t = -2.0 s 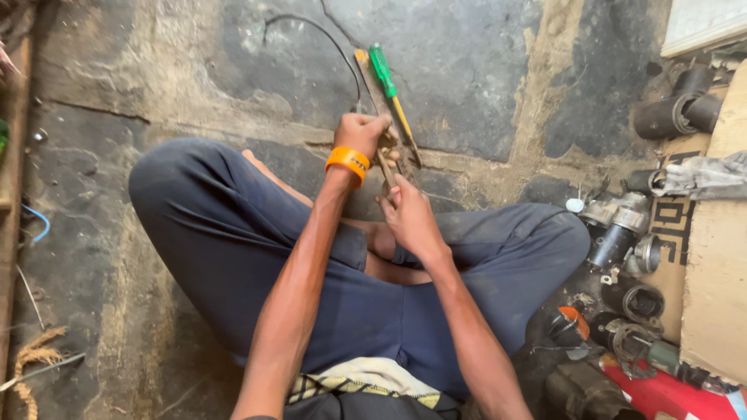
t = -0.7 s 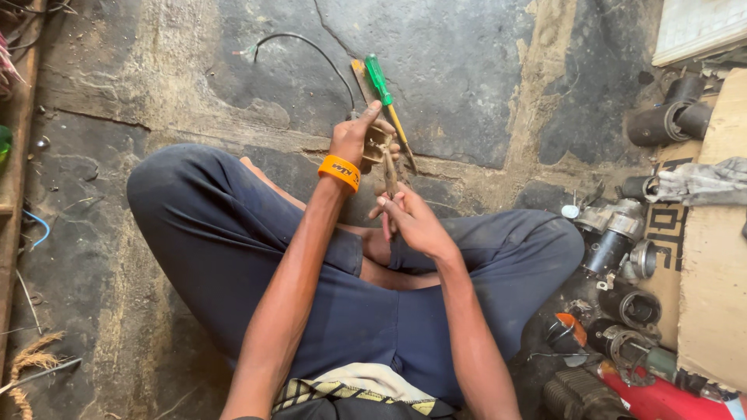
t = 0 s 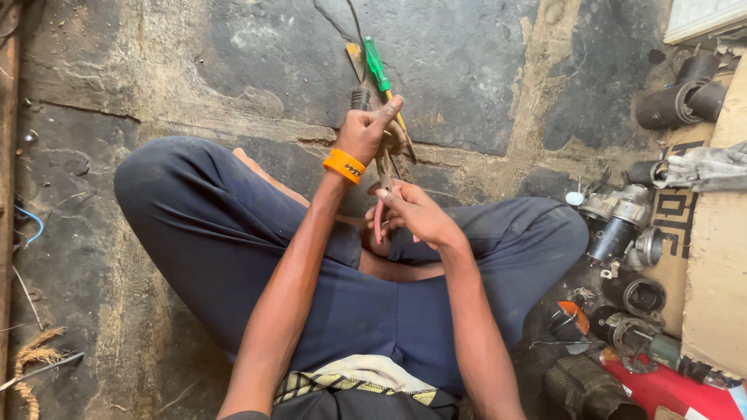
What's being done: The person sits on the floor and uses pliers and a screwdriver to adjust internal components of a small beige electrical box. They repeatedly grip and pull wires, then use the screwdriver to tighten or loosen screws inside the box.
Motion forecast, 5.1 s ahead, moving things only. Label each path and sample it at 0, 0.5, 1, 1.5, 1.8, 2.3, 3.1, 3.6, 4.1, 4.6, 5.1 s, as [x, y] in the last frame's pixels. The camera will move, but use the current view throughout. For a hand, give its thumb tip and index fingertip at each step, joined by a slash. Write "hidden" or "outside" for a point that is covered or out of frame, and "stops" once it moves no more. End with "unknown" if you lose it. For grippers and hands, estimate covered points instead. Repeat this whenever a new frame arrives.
beige electrical box with black housing and cable: [388, 138] [386, 142] [367, 139] [352, 137] [373, 138] [347, 127] [355, 127] [365, 130] [363, 118] [369, 124] [359, 121]
red-handled needle-nose pliers: [385, 187] [389, 189] [376, 176] [369, 170] [379, 168] [365, 172] [377, 187] [377, 192] [439, 161] [439, 161] [427, 164]
left hand: [396, 101]/[399, 140] [404, 108]/[398, 144] [349, 86]/[363, 122] [338, 96]/[346, 120] [375, 111]/[380, 117] [339, 94]/[347, 107] [327, 76]/[363, 102] [349, 77]/[380, 116] [374, 95]/[385, 108] [392, 126]/[382, 122] [391, 118]/[379, 113]
right hand: [384, 189]/[374, 198] [386, 189]/[384, 207] [355, 195]/[370, 189] [365, 184]/[378, 179] [366, 189]/[378, 181] [359, 187]/[367, 169] [375, 188]/[359, 193] [374, 195]/[360, 199] [436, 160]/[416, 157] [436, 158]/[417, 155] [420, 168]/[408, 159]

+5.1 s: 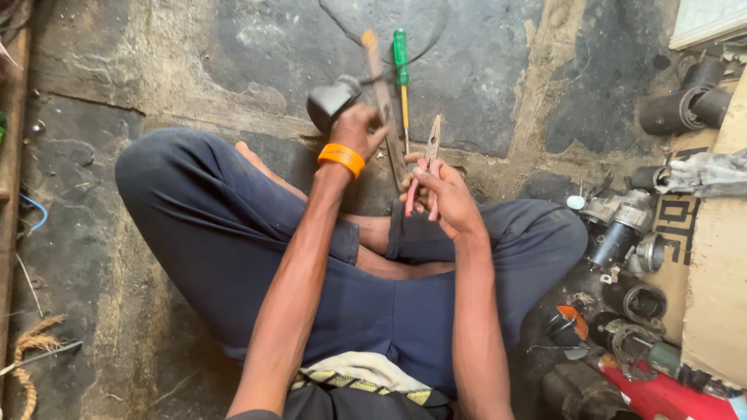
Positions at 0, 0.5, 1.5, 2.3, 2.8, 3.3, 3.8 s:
beige electrical box with black housing and cable: [362, 120] [350, 110] [345, 94] [291, 66] [281, 75] [286, 75] [288, 65]
red-handled needle-nose pliers: [428, 163] [431, 164] [431, 163] [464, 139] [463, 130] stops
left hand: [393, 117]/[381, 113] [368, 121]/[367, 108] [354, 90]/[345, 77] [282, 41]/[282, 40] [274, 54]/[273, 48] [283, 53]/[280, 45] [277, 37]/[279, 33]
right hand: [421, 168]/[409, 159] [423, 167]/[411, 159] [422, 165]/[412, 158] [447, 161]/[469, 133] [580, 189]/[584, 166] unknown

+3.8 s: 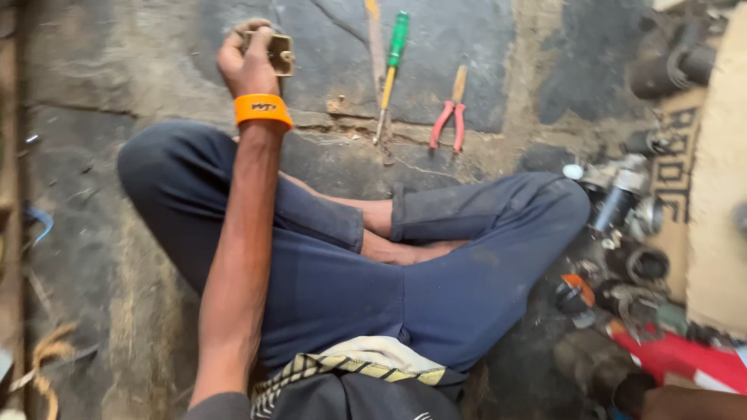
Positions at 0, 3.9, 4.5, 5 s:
dirty grey-white rag: hidden [389, 29] [614, 192] [337, 359]
right hand: [646, 199]/[653, 173] [501, 15]/outside [482, 171]/[460, 126] [344, 324]/[318, 292]

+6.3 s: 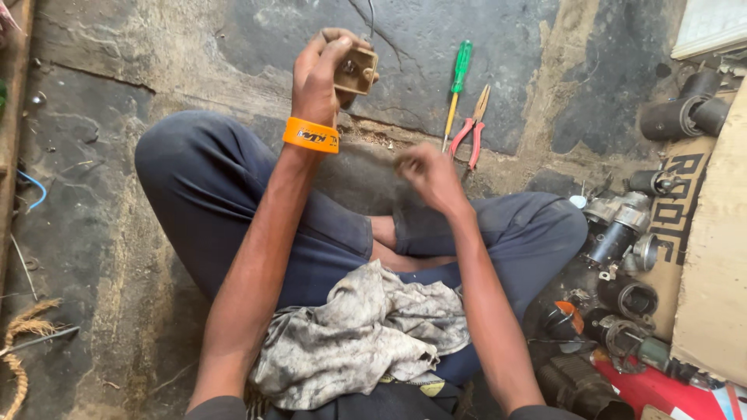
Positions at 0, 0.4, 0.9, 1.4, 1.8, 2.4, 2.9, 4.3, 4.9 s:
beige electrical box with black housing and cable: [355, 70] [372, 86] [403, 87] [399, 90] [398, 89] [404, 96] [407, 101] [384, 116] [384, 120]
red-handled needle-nose pliers: [475, 124] [475, 124] [476, 117] [474, 126] [503, 125] [415, 155] [416, 152] [396, 164] [383, 165]
left hand: [343, 38]/[352, 42] [354, 51]/[374, 59] [402, 115]/[413, 62] [404, 116]/[413, 67] [403, 114]/[411, 69] [403, 115]/[419, 76] [407, 114]/[419, 83] [387, 137]/[401, 117] [394, 89]/[394, 124]
right hand: [402, 174]/[395, 167] [418, 153]/[417, 148] [463, 128]/[470, 118] [448, 144]/[488, 127] [491, 149]/[485, 124] [433, 194]/[396, 157] [432, 177]/[397, 151] [401, 192]/[383, 166] [385, 169]/[373, 166]

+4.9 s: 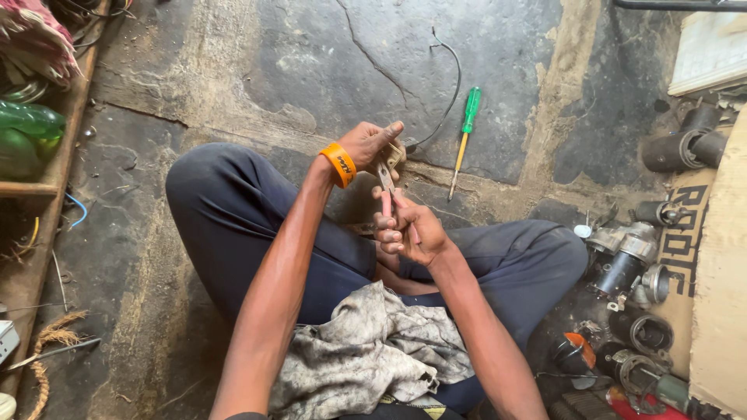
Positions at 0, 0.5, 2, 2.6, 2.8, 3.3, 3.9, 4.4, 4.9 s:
beige electrical box with black housing and cable: [391, 153] [389, 153] [376, 168] [387, 158] [391, 154] [396, 149] stops
left hand: [400, 125]/[400, 157] [394, 124]/[397, 159] [387, 138]/[386, 168] [395, 124]/[406, 155] [392, 117]/[407, 152] [390, 109]/[414, 140] [392, 109]/[415, 137] stops
right hand: [391, 198]/[380, 195] [390, 209]/[379, 197] [383, 209]/[388, 205] [409, 237]/[387, 221] [413, 239]/[389, 228] [422, 234]/[397, 217] [425, 242]/[400, 217] stops

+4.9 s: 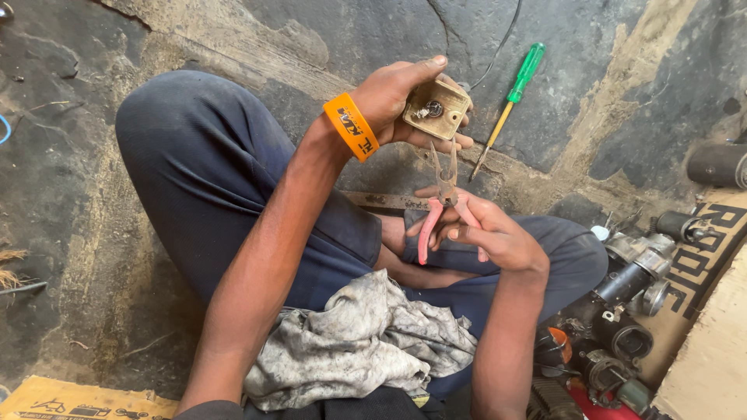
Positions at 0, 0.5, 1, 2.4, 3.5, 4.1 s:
beige electrical box with black housing and cable: [437, 108] [430, 104] [426, 119] [486, 169] [463, 118] [479, 146]
red-handled needle-nose pliers: [446, 198] [436, 190] [426, 191] [451, 196] stops
left hand: [440, 60]/[459, 95] [433, 49]/[459, 97] [446, 62]/[469, 128] [496, 134]/[528, 159] [482, 124]/[473, 109] [480, 177]/[504, 118]
right hand: [445, 232]/[420, 195] [437, 195]/[423, 195] [428, 182]/[424, 170] [520, 157]/[479, 143] [505, 147]/[474, 145] [483, 155]/[486, 140]

